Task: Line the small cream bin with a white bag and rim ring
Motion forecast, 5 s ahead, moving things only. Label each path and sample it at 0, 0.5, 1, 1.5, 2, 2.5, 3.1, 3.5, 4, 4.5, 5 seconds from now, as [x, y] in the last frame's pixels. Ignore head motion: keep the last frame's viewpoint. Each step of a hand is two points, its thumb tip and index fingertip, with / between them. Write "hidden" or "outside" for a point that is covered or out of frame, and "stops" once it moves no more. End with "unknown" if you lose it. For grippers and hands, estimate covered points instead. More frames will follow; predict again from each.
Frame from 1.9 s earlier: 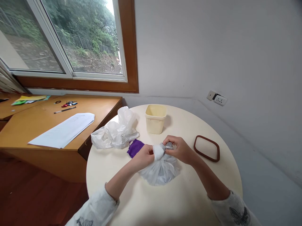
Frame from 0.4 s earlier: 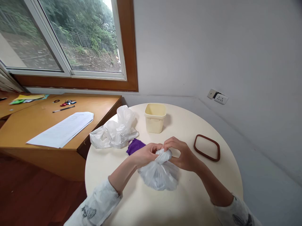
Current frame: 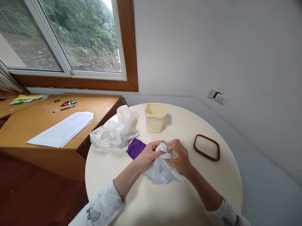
knotted white plastic bag: [161, 166] [159, 162] [159, 157] [162, 155] [187, 114] [182, 113] [178, 113] stops
purple cloth: [136, 149] [136, 149] [136, 149] [136, 149] [136, 149] [136, 149] [136, 149] [136, 149] [135, 150] [153, 153] [168, 150]
left hand: [168, 155]/[166, 151] [158, 139]/[160, 142] [155, 134]/[160, 142] [159, 136]/[166, 134] [152, 140]/[155, 142] [151, 142]/[153, 142] [151, 141]/[154, 141] [141, 133]/[144, 135] [124, 130]/[129, 133] [139, 130]/[138, 126] [153, 121]/[149, 115]
right hand: [167, 153]/[170, 155] [165, 155]/[164, 157] [161, 154]/[162, 147] [161, 148]/[161, 145] [192, 104]/[193, 102] unknown

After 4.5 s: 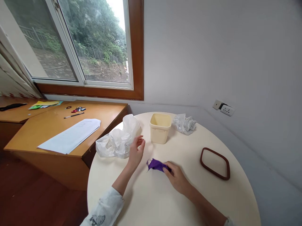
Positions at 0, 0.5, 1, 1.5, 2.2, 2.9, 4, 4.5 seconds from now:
purple cloth: [158, 166] [174, 164] [193, 153] [160, 145] [157, 147] [158, 147] [158, 153] [159, 151]
small cream bin: [160, 128] [160, 128] [161, 138] [163, 145] [166, 146] [167, 148] [168, 149] [170, 149]
left hand: [145, 141]/[144, 136] [159, 132]/[155, 126] [156, 149]/[154, 150] [156, 159]/[156, 159] [156, 162]/[156, 164] [156, 162]/[157, 166] [157, 162]/[159, 151] [154, 162]/[160, 153]
right hand: [164, 168]/[162, 169] [178, 159]/[174, 154] [195, 149]/[191, 142] [166, 138]/[160, 134] [161, 158]/[161, 157] [160, 156]/[159, 154] [160, 156]/[158, 160] [161, 157]/[161, 161]

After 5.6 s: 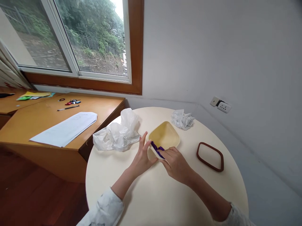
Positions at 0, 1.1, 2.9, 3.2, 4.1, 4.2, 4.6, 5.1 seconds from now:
purple cloth: [158, 149] [155, 143] [155, 146] [154, 150] [157, 143] [158, 145] [163, 153] [168, 153]
small cream bin: [163, 140] [165, 146] [161, 138] [162, 140] [164, 147] stops
left hand: [157, 155]/[151, 139] [158, 157]/[157, 144] [159, 153]/[142, 134] unknown
right hand: [162, 159]/[156, 153] [155, 152]/[154, 154] [159, 151]/[157, 150] [153, 154]/[150, 152] [158, 152]/[157, 155] [159, 152]/[160, 155] [162, 159]/[167, 167] [174, 163]/[167, 158]

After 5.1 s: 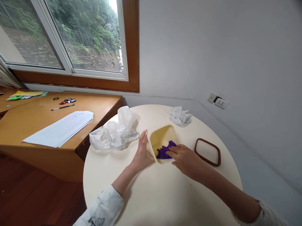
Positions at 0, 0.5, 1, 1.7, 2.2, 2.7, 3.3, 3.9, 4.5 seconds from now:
purple cloth: [166, 151] [160, 147] [149, 147] [153, 146] [157, 143] [159, 155] [166, 150] [151, 150] [157, 149]
small cream bin: [163, 143] [163, 137] [160, 140] [163, 143] [164, 144] [163, 144] [162, 143] [159, 139] [163, 143]
left hand: [160, 158]/[148, 132] [156, 152]/[148, 132] [156, 152]/[141, 133] [160, 157]/[149, 133] [160, 157]/[151, 134] [160, 157]/[148, 132] [158, 157]/[147, 131] [159, 154]/[140, 133] [158, 156]/[148, 134]
right hand: [172, 160]/[165, 155] [167, 151]/[160, 149] [149, 154]/[149, 151] [155, 151]/[156, 154] [161, 149]/[161, 151] [165, 162]/[162, 167] [177, 153]/[168, 151] [156, 157]/[152, 155] [161, 155]/[160, 157]

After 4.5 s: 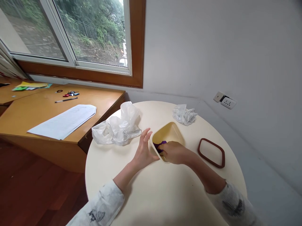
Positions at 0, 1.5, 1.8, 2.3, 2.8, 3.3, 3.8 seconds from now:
purple cloth: [159, 147] [169, 145] [169, 147] [154, 145] [156, 150] [158, 144] [161, 143]
small cream bin: [167, 141] [163, 137] [168, 137] [165, 134] [163, 138] [167, 143] [167, 143]
left hand: [160, 154]/[152, 132] [161, 155]/[146, 128] [159, 150]/[147, 128] [163, 155]/[145, 131] [161, 154]/[145, 129] [164, 158]/[153, 132] [164, 158]/[153, 132]
right hand: [164, 153]/[162, 155] [182, 149]/[170, 148] [175, 152]/[170, 150] [156, 149]/[156, 148] [160, 156]/[160, 161] [159, 150]/[158, 149] [165, 148]/[167, 151]

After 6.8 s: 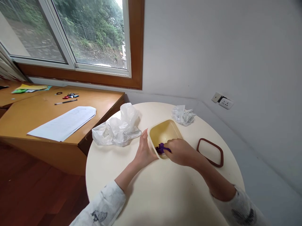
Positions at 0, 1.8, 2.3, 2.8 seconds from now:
purple cloth: [162, 149] [146, 133] [160, 161] [187, 146]
left hand: [163, 156]/[149, 129] [163, 156]/[156, 131] [162, 154]/[149, 128] [160, 155]/[149, 128]
right hand: [166, 148]/[170, 155] [151, 144]/[140, 139] [164, 160]/[166, 169] [188, 137]/[195, 145]

